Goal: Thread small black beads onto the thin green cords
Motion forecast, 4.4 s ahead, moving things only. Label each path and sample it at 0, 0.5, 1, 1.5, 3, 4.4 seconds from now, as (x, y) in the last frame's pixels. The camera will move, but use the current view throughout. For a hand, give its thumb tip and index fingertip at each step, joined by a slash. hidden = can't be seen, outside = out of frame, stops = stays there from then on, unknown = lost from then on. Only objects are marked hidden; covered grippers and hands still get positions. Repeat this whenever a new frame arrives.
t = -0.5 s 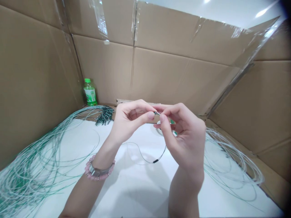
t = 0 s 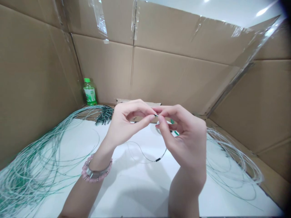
green and white cord with black beads: (165, 145) (166, 138) (166, 144) (167, 151) (158, 134) (153, 130)
left hand: (155, 119)/(158, 116) (156, 116)/(157, 115) (156, 118)/(158, 118) (150, 121)/(155, 124) (149, 112)/(148, 116) (142, 107)/(143, 111)
right hand: (159, 120)/(158, 120) (161, 117)/(158, 117) (161, 123)/(160, 123) (161, 126)/(157, 127) (153, 116)/(151, 122) (150, 114)/(147, 120)

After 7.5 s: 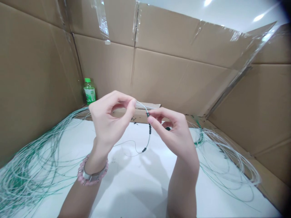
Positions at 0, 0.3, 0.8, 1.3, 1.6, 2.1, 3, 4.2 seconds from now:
green and white cord with black beads: (150, 124) (150, 124) (161, 116) (162, 113) (164, 114) (165, 112) (179, 104) (178, 142)
left hand: (135, 103)/(136, 105) (137, 104)/(138, 107) (152, 115)/(152, 118) (156, 117)/(156, 121) (159, 117)/(158, 122) (158, 114)/(159, 118) (148, 113)/(136, 120) (174, 98)/(161, 100)
right hand: (149, 119)/(147, 117) (149, 113)/(148, 115) (165, 102)/(161, 103) (166, 102)/(161, 103) (171, 101)/(164, 104) (173, 100)/(164, 105) (194, 96)/(195, 97) (168, 120)/(151, 137)

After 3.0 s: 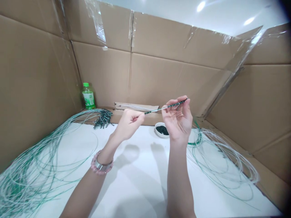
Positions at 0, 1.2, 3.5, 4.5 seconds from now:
green and white cord with black beads: (173, 105) (170, 142) (98, 113) hidden
left hand: (144, 115)/(133, 123) (164, 101)/(154, 103) (40, 143)/(34, 137) (192, 141)/(190, 137)
right hand: (187, 97)/(188, 99) (159, 121)/(145, 137) unknown

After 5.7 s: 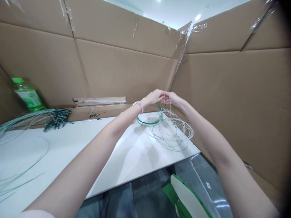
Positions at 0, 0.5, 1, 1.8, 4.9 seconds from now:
green and white cord without beads: (170, 108) (188, 34) (159, 30) (19, 8) (61, 139)
left hand: (164, 97)/(164, 99) (142, 63)/(141, 52) outside (35, 53)/(44, 76) (33, 142)/(42, 141)
right hand: (163, 92)/(162, 94) outside/(190, 13) unknown

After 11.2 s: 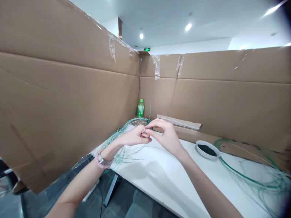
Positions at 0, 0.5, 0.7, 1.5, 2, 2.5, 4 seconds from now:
green and white cord without beads: (149, 128) (155, 136) (157, 139) (178, 143) (197, 170) (167, 159) hidden
pinch of small black beads: hidden hidden hidden hidden hidden (206, 150) (183, 155)
left hand: (151, 141)/(140, 134) (156, 156)/(148, 145) (157, 163)/(149, 149) (126, 135)/(124, 132) (218, 158)/(216, 164) (172, 140)/(174, 144) unknown
right hand: (147, 130)/(146, 130) (160, 125)/(160, 128) (161, 125)/(162, 130) (259, 137)/(251, 138) (213, 140)/(210, 136) (202, 145)/(203, 144) (181, 151)/(181, 150)

